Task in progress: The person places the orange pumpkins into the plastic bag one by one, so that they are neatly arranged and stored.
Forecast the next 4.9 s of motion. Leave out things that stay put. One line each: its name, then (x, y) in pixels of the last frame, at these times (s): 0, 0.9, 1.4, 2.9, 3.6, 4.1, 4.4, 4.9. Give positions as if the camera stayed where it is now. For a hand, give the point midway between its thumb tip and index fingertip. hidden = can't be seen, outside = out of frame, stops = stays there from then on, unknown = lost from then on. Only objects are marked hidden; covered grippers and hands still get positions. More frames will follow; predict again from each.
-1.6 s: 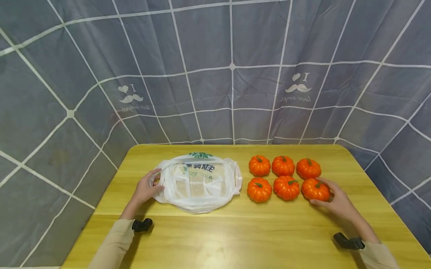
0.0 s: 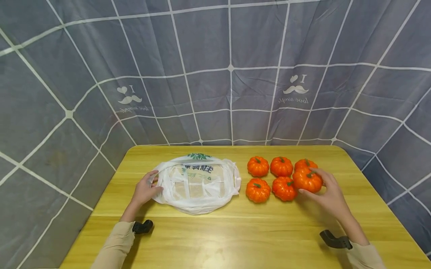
small orange pumpkin: (308, 180) (275, 170) (248, 171) (194, 168) (185, 161) (178, 166) (177, 169) (177, 169)
right hand: (303, 180) (270, 170) (243, 171) (188, 168) (180, 161) (175, 165) (174, 169) (174, 170)

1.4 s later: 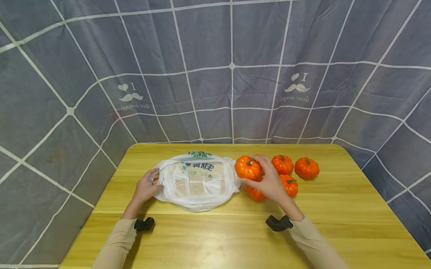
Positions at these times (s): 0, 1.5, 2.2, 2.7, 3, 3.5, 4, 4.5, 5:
small orange pumpkin: (249, 169) (194, 165) (186, 159) (179, 164) (178, 167) stops
right hand: (243, 169) (189, 166) (181, 159) (176, 163) (175, 167) (174, 168) (175, 169) (178, 168) (189, 166)

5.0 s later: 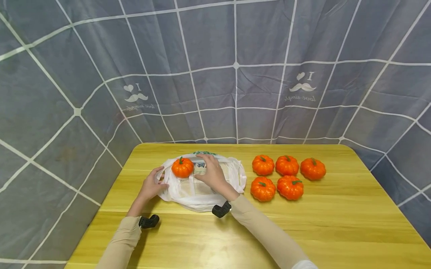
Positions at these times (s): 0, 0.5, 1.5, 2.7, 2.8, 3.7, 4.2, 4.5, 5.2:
right hand: (193, 166) (206, 162) (250, 160) (311, 163) (314, 163) (316, 166) stops

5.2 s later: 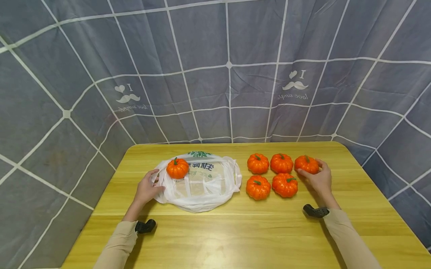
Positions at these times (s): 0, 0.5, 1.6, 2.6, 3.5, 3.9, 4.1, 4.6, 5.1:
small orange pumpkin: (307, 165) (307, 169) (305, 161) (272, 162) (230, 170) (212, 172) (207, 171) (201, 166) (198, 163)
right hand: (307, 164) (308, 168) (305, 161) (271, 162) (228, 171) (210, 172) (204, 172) (198, 166) (195, 162)

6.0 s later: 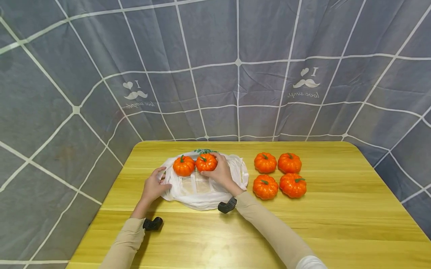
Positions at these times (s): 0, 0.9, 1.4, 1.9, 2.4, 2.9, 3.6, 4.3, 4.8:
right hand: (203, 163) (203, 164) (205, 162) (210, 156) (220, 152) (234, 154) (264, 158) (290, 171) (295, 176)

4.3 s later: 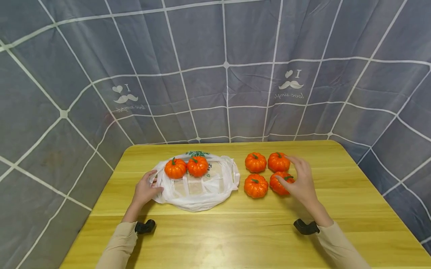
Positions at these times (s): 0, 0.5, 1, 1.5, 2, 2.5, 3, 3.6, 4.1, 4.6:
small orange pumpkin: (281, 183) (281, 183) (281, 183) (282, 183) (282, 183) (282, 180) (281, 171) (261, 165) (237, 161) (220, 161)
right hand: (279, 168) (284, 174) (283, 177) (281, 179) (281, 180) (280, 178) (279, 170) (258, 164) (235, 162) (217, 161)

